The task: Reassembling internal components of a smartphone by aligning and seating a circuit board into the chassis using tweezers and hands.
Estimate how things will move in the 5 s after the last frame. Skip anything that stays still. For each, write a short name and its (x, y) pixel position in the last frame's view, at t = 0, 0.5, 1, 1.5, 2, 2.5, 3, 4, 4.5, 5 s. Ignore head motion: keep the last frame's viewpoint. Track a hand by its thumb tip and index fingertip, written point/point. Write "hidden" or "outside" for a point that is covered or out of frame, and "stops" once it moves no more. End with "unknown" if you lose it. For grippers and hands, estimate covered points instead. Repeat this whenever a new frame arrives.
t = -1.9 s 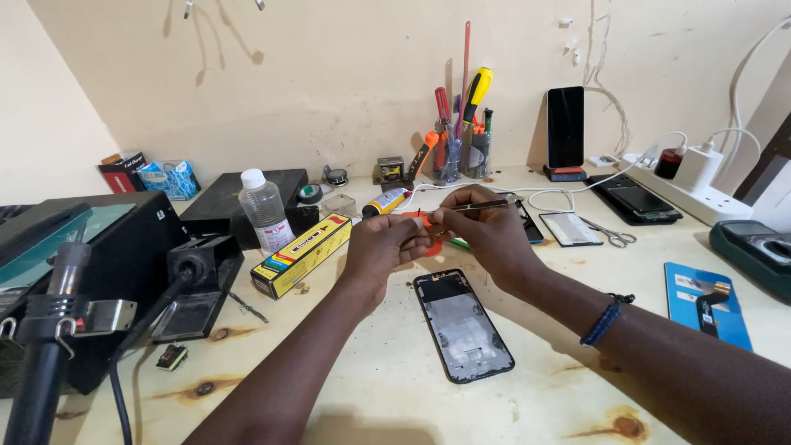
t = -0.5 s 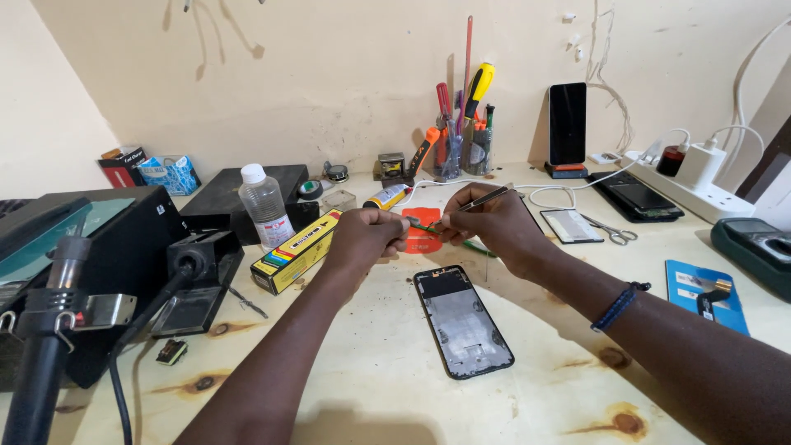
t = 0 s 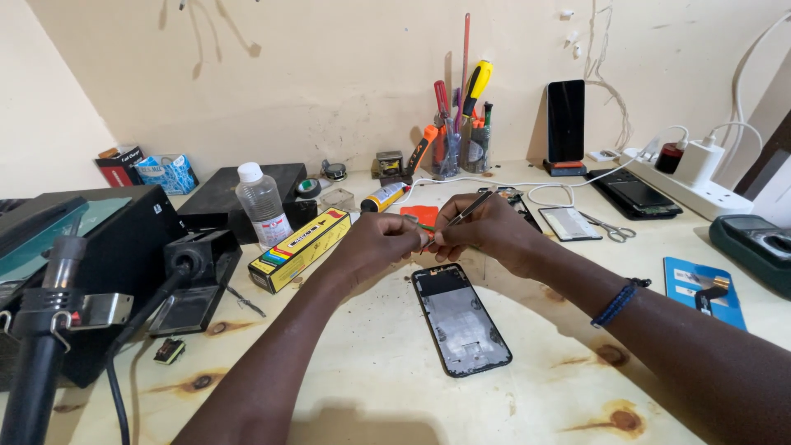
metal tweezers: (470, 209) (466, 213) (469, 210) (452, 257) (451, 257) (469, 252) (472, 256) (468, 262) (466, 264) (463, 266)
left hand: (425, 238)/(426, 241) (427, 243)/(422, 245) (416, 247)/(413, 257) (413, 230)/(408, 246) (416, 231)/(411, 247) (403, 243)/(401, 254) (414, 271)/(419, 261) (417, 275)/(424, 266) (416, 275)/(424, 267) (420, 268)/(422, 263)
right hand: (437, 241)/(430, 233) (433, 246)/(429, 238) (436, 236)/(431, 228) (423, 241)/(417, 234) (423, 239)/(419, 236) (437, 248)/(429, 250) (439, 258)/(433, 260) stops

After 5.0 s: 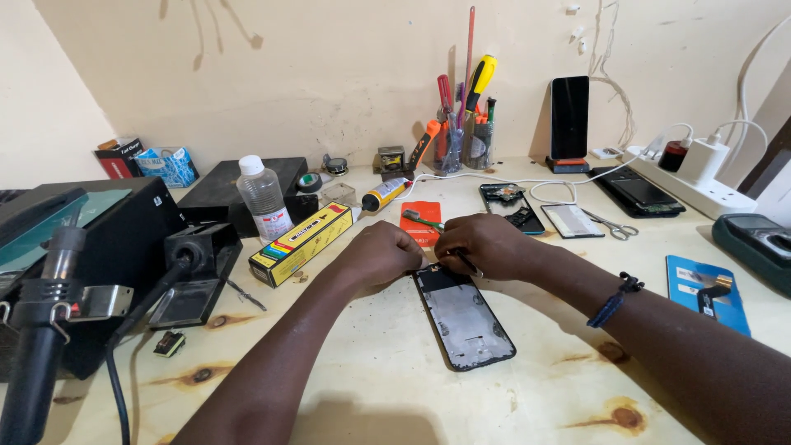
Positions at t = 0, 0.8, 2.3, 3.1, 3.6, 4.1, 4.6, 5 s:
black and silver phone chassis: (463, 315) (466, 321) (451, 290) (451, 291) (452, 293) (440, 288) stops
metal tweezers: (467, 262) (469, 265) (468, 230) (468, 233) (464, 233) (490, 215) stops
left hand: (424, 263)/(426, 258) (421, 269)/(421, 267) (433, 227)/(439, 208) (432, 225)/(439, 205) (435, 216)/(439, 211) (424, 219)/(432, 216) stops
right hand: (443, 258)/(439, 259) (441, 260)/(433, 259) (449, 218)/(447, 217) (449, 218)/(448, 220) (445, 221)/(453, 228) (457, 209)/(444, 209) (445, 212)/(437, 220) (443, 213)/(441, 220)

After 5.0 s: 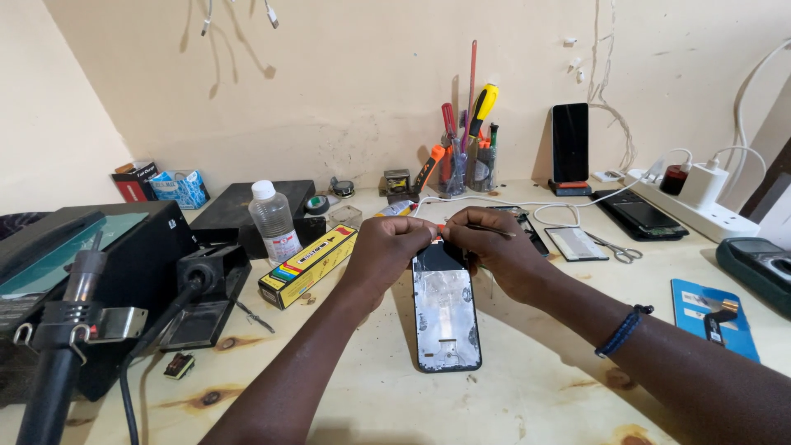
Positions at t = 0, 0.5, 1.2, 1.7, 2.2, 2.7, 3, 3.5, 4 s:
black and silver phone chassis: (444, 305) (448, 304) (445, 306) (438, 299) (441, 296) (441, 297) (442, 297) (437, 296) (430, 287)
metal tweezers: (489, 230) (491, 229) (491, 230) (492, 231) (495, 231) (493, 229) (495, 227) (495, 227) (501, 190)
left hand: (430, 233)/(439, 232) (432, 225)/(440, 228) (431, 231)/(439, 229) (429, 231)/(436, 220) (437, 233)/(441, 225) (441, 231)/(445, 223) (440, 230)/(445, 221) (436, 228)/(440, 220) (428, 228)/(434, 214)
right hand: (445, 231)/(443, 238) (446, 230)/(446, 237) (442, 230)/(445, 239) (446, 227)/(444, 235) (449, 225)/(445, 231) (450, 224)/(449, 231) (450, 227)/(452, 232) (448, 221)/(444, 228) (481, 198)/(471, 214)

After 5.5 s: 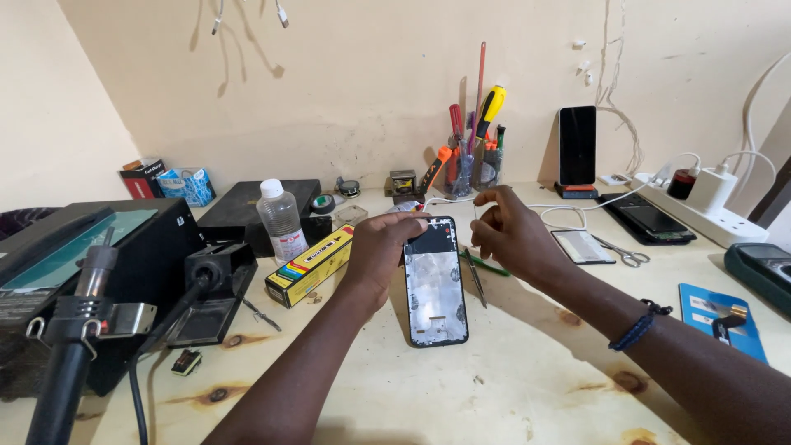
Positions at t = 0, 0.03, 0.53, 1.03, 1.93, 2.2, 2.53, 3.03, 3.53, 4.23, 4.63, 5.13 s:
thin metal needle: (475, 213) (475, 210) (449, 198) (467, 214) (469, 220) stops
right hand: (476, 226)/(476, 205) (476, 222)/(474, 200) (468, 199)/(462, 191) (442, 221)/(446, 214) stops

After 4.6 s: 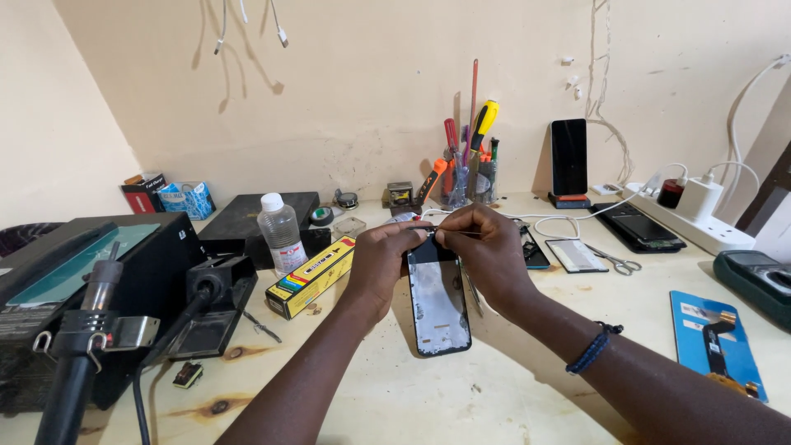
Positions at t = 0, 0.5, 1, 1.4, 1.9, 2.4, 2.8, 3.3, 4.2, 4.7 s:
black and silver phone chassis: (438, 295) (437, 296) (433, 295) (433, 295) (434, 295) (434, 275) stops
thin metal needle: (459, 232) (458, 233) (456, 235) (455, 235) (456, 233) (443, 207) hidden hidden hidden hidden
left hand: (425, 233)/(431, 221) (423, 231)/(428, 221) (422, 229)/(424, 224) (423, 227)/(427, 221) (424, 226)/(427, 221) (419, 216)/(419, 208) (428, 223)/(424, 207) (424, 223)/(424, 207) (432, 220)/(434, 204) (421, 221)/(423, 210)
right hand: (439, 235)/(442, 229) (439, 236)/(441, 229) (437, 235)/(438, 229) (439, 235)/(439, 230) (443, 234)/(442, 229) (464, 216)/(452, 205) (457, 214)/(446, 201) (456, 213)/(445, 202) (441, 214)/(442, 209) (447, 215)/(440, 207)

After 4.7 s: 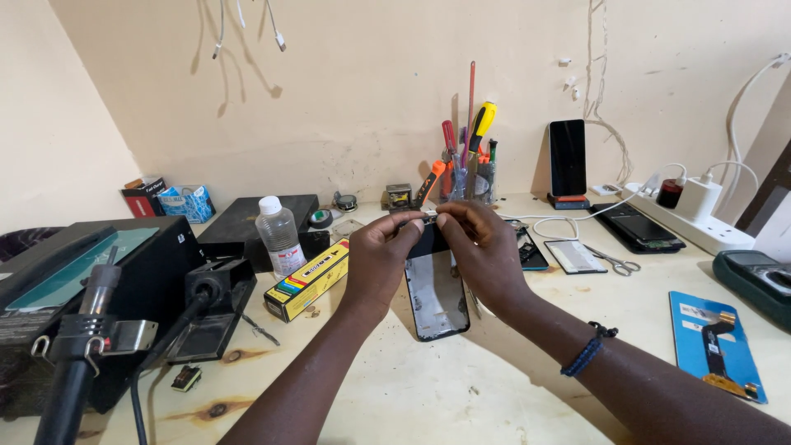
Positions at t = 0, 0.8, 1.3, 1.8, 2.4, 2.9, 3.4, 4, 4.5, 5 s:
black and silver phone chassis: (436, 279) (438, 285) (438, 285) (438, 285) (408, 278) (408, 278) (402, 256) (471, 221) (401, 241) (407, 252)
left hand: (419, 222)/(420, 211) (424, 225)/(428, 216) (426, 223)/(427, 216) (429, 226)/(432, 217) (383, 224)/(385, 218) (392, 226)/(390, 221) (381, 228)/(375, 224) (385, 222)/(374, 200) (391, 205)/(401, 221) (417, 221)/(408, 226)
right hand: (444, 216)/(437, 208) (440, 218)/(437, 212) (439, 219)/(436, 213) (439, 221)/(435, 216) (482, 254)/(469, 249) (508, 291)/(498, 293) (390, 306)/(414, 246) (450, 246)/(473, 233) (420, 240)/(413, 239) (507, 236)/(518, 220)

